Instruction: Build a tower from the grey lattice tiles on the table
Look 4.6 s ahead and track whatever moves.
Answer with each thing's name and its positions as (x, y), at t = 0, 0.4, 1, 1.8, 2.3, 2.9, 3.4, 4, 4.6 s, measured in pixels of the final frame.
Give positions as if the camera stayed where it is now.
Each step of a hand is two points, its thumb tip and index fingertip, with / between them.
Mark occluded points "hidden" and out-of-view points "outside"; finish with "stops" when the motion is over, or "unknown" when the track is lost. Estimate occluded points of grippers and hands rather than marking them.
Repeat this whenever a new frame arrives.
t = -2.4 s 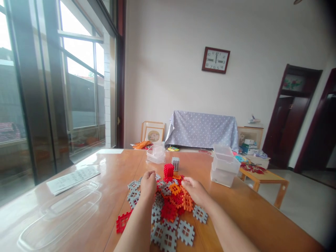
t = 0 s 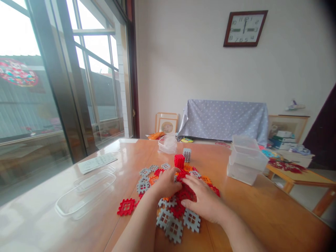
grey lattice tile: (192, 220) (194, 218) (197, 215) (199, 216) hidden hidden hidden hidden hidden
grey lattice tile: hidden hidden hidden (192, 204) (190, 200) (197, 199) (195, 201) (192, 203) (195, 201)
grey lattice tile: (212, 211) (212, 211) (217, 216) (225, 225) (230, 221) stops
red lattice tile: (127, 206) (127, 206) (127, 206) (127, 203) (127, 192) stops
pile of red, orange and grey tiles: (173, 193) (177, 190) (177, 189) (173, 190) (175, 188) (178, 185) (178, 183) (175, 184) (173, 182)
left hand: (178, 185)/(181, 174) (171, 167)/(171, 161) (180, 167)/(180, 163) (172, 226)/(159, 190) (168, 221)/(160, 183) (165, 212)/(161, 179) (173, 209)/(167, 174) unknown
right hand: (184, 202)/(182, 180) (177, 245)/(167, 192) (187, 203)/(181, 178) (194, 221)/(188, 184) (204, 203)/(193, 181) (200, 209)/(191, 180) (179, 212)/(179, 181) (192, 194)/(184, 187) (201, 196)/(200, 199)

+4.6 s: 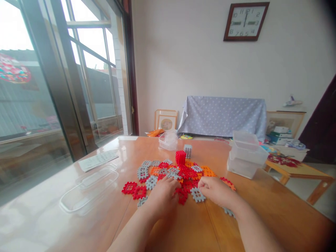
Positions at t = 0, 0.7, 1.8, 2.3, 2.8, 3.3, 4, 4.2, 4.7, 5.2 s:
grey lattice tile: hidden (193, 202) (186, 210) (186, 210) (186, 210) (186, 210) (186, 210) (186, 210) hidden hidden
grey lattice tile: (198, 195) hidden (209, 200) (205, 199) (216, 210) (213, 205) (199, 207) (187, 207) (184, 210) (185, 210)
left hand: (175, 195)/(179, 194) (172, 200)/(178, 201) (174, 198)/(180, 200) (175, 199)/(180, 200) (175, 198)/(181, 198) (173, 198)/(178, 196) (172, 201)/(178, 197) stops
right hand: (204, 190)/(203, 193) (195, 211)/(199, 200) (207, 187)/(205, 191) (209, 208)/(203, 197) (207, 196)/(204, 193) (215, 214)/(209, 204) (205, 216)/(195, 204) (193, 217)/(184, 200) (190, 222)/(182, 206) (233, 213)/(229, 204)

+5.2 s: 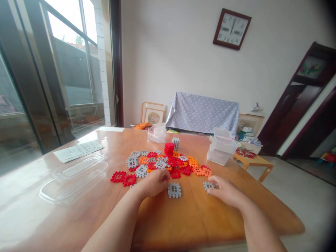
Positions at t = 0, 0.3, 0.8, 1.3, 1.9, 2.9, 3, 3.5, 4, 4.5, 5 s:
grey lattice tile: (209, 185) (203, 187) (196, 185) (173, 168) (173, 167) (174, 188) stops
left hand: (164, 184)/(168, 183) (164, 184)/(168, 182) (168, 183)/(171, 181) (173, 169)/(169, 169) (170, 169)/(167, 167) (168, 181)/(169, 179) (168, 182)/(169, 179) (167, 184)/(170, 180) (165, 175)/(166, 174) (155, 167)/(158, 165) (159, 168)/(161, 168)
right hand: (210, 190)/(208, 184) (204, 194)/(200, 184) (198, 192)/(194, 182) (172, 174)/(174, 164) (177, 171)/(178, 167) (181, 195)/(175, 184) (180, 196)/(175, 185) (179, 197)/(173, 185) (184, 182)/(180, 173) (189, 162)/(187, 153) (185, 165)/(184, 163)

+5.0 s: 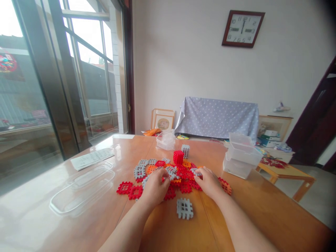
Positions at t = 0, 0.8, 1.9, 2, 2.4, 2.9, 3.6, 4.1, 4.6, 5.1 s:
grey lattice tile: (196, 172) (181, 184) (186, 201) (186, 203) (185, 207) stops
grey lattice tile: hidden hidden (173, 173) (173, 173) (173, 173) (173, 173) (171, 173) (174, 171) (173, 171) (185, 179)
grey lattice tile: hidden hidden hidden hidden hidden hidden hidden (181, 175) (191, 182) (192, 181)
left hand: (167, 180)/(169, 181) (177, 178)/(174, 182) (172, 179)/(171, 179) (171, 179)/(170, 178) (170, 178)/(168, 177) (163, 177)/(164, 176) (166, 174)/(169, 174) (171, 168)/(170, 172) (170, 171)/(165, 172) (183, 182)/(177, 181)
right hand: (197, 177)/(196, 175) (188, 194)/(180, 180) (196, 210)/(181, 191) (196, 211)/(182, 198) (194, 212)/(185, 208) (194, 196)/(185, 190) (192, 185)/(186, 179) (189, 180)/(188, 167) (197, 174)/(197, 170) (184, 185)/(185, 168)

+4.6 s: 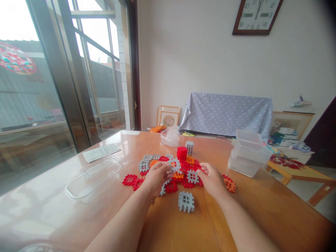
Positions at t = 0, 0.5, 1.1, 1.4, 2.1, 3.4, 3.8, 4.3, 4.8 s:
grey lattice tile: (174, 165) (186, 173) (187, 195) (186, 199) (186, 199) (186, 200) (186, 200) (186, 200) hidden
grey lattice tile: (193, 177) (192, 176) (192, 176) (192, 176) (192, 176) (191, 185) (190, 184) (191, 188) (186, 198)
left hand: (172, 166)/(167, 167) (184, 176)/(178, 175) (180, 174)/(178, 174) (180, 178)/(178, 177) (178, 188)/(181, 185) (177, 177)/(176, 177) (178, 178)/(176, 178) (177, 181)/(177, 180) (177, 184)/(177, 183)
right hand: (199, 169)/(199, 166) (186, 180)/(186, 164) (194, 204)/(183, 191) (195, 209)/(182, 196) (194, 212)/(186, 198) (197, 193)/(193, 184) (194, 191)/(192, 182) (197, 198)/(194, 185) (194, 208)/(191, 190)

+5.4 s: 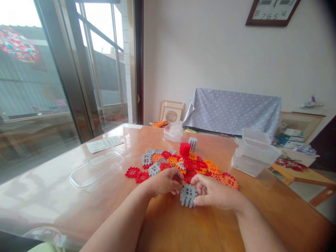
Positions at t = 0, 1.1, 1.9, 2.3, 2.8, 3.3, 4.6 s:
small grey lattice tile: (181, 165) (181, 165) hidden hidden hidden (182, 164) (189, 188)
left hand: (179, 190)/(183, 182) (171, 171)/(173, 168) (180, 178)/(188, 162) (177, 172)/(181, 166) (176, 172)/(179, 161) (179, 164)/(175, 157) (173, 161)/(170, 162)
right hand: (196, 204)/(193, 190) (197, 178)/(196, 177) (194, 174)/(188, 163) (196, 173)/(191, 167) (194, 172)/(190, 166) (192, 169)/(192, 158) (195, 187)/(193, 180)

